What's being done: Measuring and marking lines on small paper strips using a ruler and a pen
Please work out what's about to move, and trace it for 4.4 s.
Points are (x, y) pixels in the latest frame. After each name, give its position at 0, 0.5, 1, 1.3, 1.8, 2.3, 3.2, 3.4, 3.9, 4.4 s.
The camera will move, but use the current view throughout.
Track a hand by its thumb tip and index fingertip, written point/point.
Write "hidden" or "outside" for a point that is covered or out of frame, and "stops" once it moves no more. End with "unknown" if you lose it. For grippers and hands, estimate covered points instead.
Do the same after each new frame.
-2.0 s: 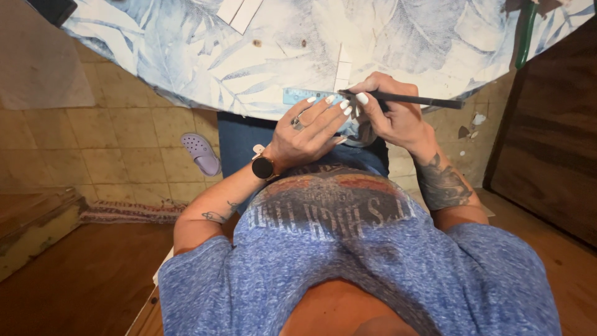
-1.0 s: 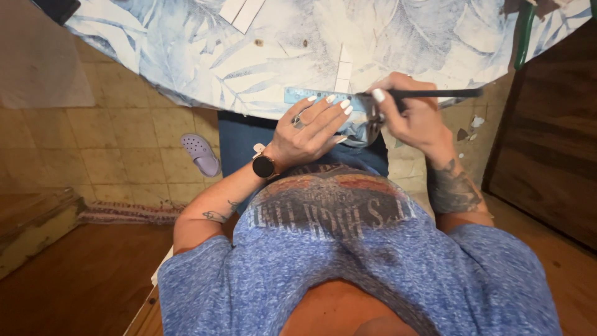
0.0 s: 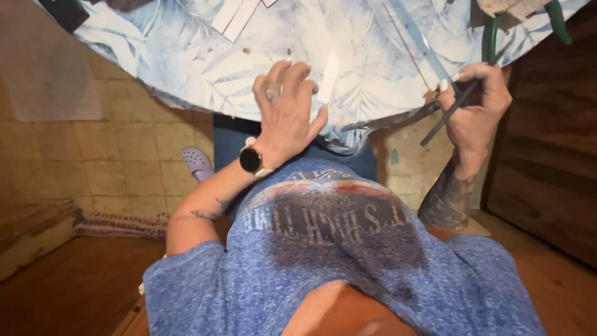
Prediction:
light blue ruler: (420, 45) (443, 28) (434, 35) (445, 40) (333, 81) (329, 81) (334, 80) stops
black pen: (465, 95) (492, 95) (471, 94) (473, 105) (385, 80) (375, 84) (384, 78) (390, 70) (346, 63) (344, 65)
white paper strip: (328, 77) outside outside stops
white paper strip: (270, 3) (270, 3) (291, 57) (299, 77) stops
left hand: (323, 103)/(310, 93) (394, 20)/outside unknown
right hand: (449, 83)/(461, 81) (483, 76)/(483, 80) (446, 76)/(453, 76) (437, 91)/(453, 83) (358, 83)/(366, 77) (339, 84)/(355, 82) (353, 82)/(360, 66) (359, 52)/(354, 35) (303, 69)/(308, 71) (303, 69)/(306, 72)

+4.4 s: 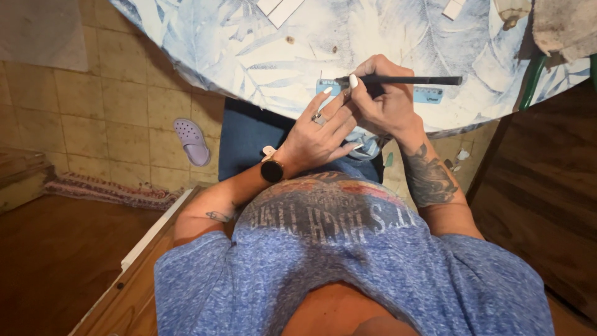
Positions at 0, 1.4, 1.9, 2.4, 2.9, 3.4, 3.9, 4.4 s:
black pen: (399, 80) (403, 78) (404, 78) (415, 77) (411, 79) (423, 78) stops
right hand: (354, 76)/(354, 79) (358, 74)/(361, 81) (358, 74)/(361, 80) (365, 73)/(368, 81) (364, 75)/(366, 82) (375, 74)/(379, 81) stops

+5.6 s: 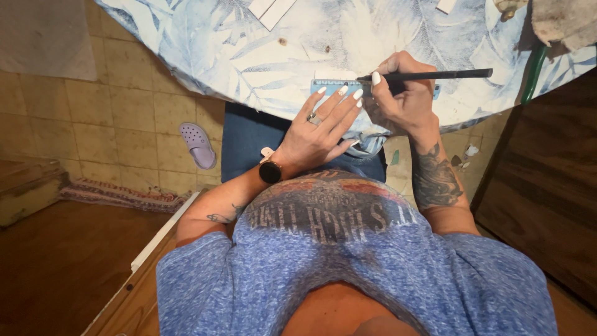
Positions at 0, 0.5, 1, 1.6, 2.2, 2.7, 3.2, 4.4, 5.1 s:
light blue ruler: (373, 90) (373, 90) (373, 90) (373, 90) (375, 93) (454, 53) (385, 67) (374, 77) (368, 104)
black pen: (424, 76) (424, 77) (425, 77) (421, 78) (426, 115) (491, 112) (441, 98) (419, 101) (414, 127)
white paper strip: (338, 75) (338, 75) (338, 75) (338, 75) (348, 78) (360, 96) (363, 95) (358, 77) (358, 77)
left hand: (355, 137)/(359, 106) (355, 136)/(358, 106) (355, 137)/(359, 106) (355, 135)/(358, 107) (338, 119)/(338, 86) (357, 133)/(340, 112) (371, 126)/(360, 104) (373, 137)/(370, 91) (356, 139)/(364, 125)
right hand: (376, 73)/(380, 80) (375, 73)/(379, 79) (374, 73)/(378, 80) (373, 75)/(376, 81) (406, 93)/(404, 91) (468, 80)/(479, 71) (407, 77)/(409, 72) (387, 80)/(389, 85) (383, 109)/(389, 107)

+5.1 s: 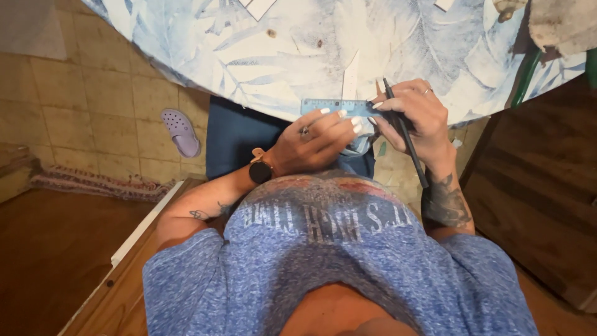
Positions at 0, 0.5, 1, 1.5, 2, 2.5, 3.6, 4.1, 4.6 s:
black pen: (406, 133) (406, 130) (443, 118) (415, 100) (412, 102) (424, 101) (448, 101) (432, 95) (413, 98)
left hand: (347, 145)/(355, 130) (348, 142)/(359, 122) (349, 148)/(360, 124) (349, 150)/(359, 127) (348, 149)/(358, 128) (352, 152)/(360, 126) (356, 149)/(361, 116) (353, 147)/(360, 116) (356, 151)/(358, 120)
right hand: (375, 113)/(381, 112) (376, 111)/(381, 109) (423, 102)/(415, 78) (363, 100)/(356, 97) (359, 100)/(356, 99) (367, 100)/(365, 101) (396, 88)/(390, 85) (373, 93)/(373, 88) (358, 97)/(358, 95)

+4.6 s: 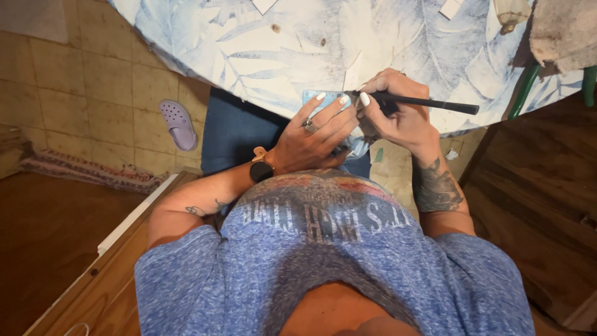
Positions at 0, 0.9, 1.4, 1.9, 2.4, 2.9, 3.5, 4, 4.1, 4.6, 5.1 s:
light blue ruler: (356, 100) (366, 101) (367, 93) (367, 93) (367, 92) (359, 92) (364, 93) (370, 90) (369, 90) stops
black pen: (413, 101) (453, 93) (449, 88) (447, 87) (435, 88) (416, 90) (425, 89) (450, 79) (448, 79) (446, 79) (428, 79)
left hand: (353, 150)/(357, 119) (352, 150)/(361, 114) (358, 149)/(364, 107) (358, 147)/(365, 107) (357, 146)/(363, 109) (356, 148)/(362, 112) (355, 145)/(363, 110) (364, 166)/(366, 106) (364, 166)/(365, 105) (364, 162)/(365, 102) (363, 161)/(366, 104)
right hand: (359, 96)/(360, 94) (396, 85)/(397, 84) (394, 77)/(396, 80) (392, 77)/(395, 80) (375, 85)/(375, 86) (359, 87)/(360, 86) (364, 88)/(366, 87) (393, 71)/(394, 75) (392, 70)/(393, 74) (392, 70)/(393, 74) (371, 76)/(370, 77)

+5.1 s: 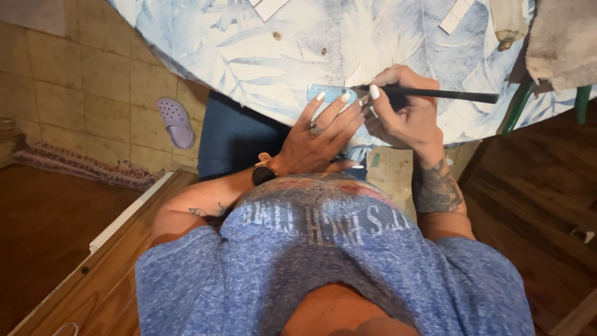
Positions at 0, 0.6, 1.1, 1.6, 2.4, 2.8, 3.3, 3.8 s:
light blue ruler: (366, 97) (361, 95) (371, 97) (371, 92) (364, 90) (373, 92) (377, 91) (433, 65)
black pen: (427, 92) (416, 93) (449, 84) (436, 86) (416, 88) (440, 89) (413, 110) (439, 106)
left hand: (361, 170)/(365, 114) (360, 166)/(363, 115) (363, 173)/(367, 110) (367, 170)/(368, 108) (367, 164)/(366, 111) (366, 164)/(369, 109) (341, 149)/(334, 121) (360, 136)/(341, 95)
right hand: (371, 87)/(370, 88) (358, 87)/(360, 89) (393, 76)/(394, 80) (381, 78)/(381, 82) (360, 81)/(361, 82) (382, 84)/(380, 80) (401, 105)/(412, 92) (431, 96)/(448, 92)

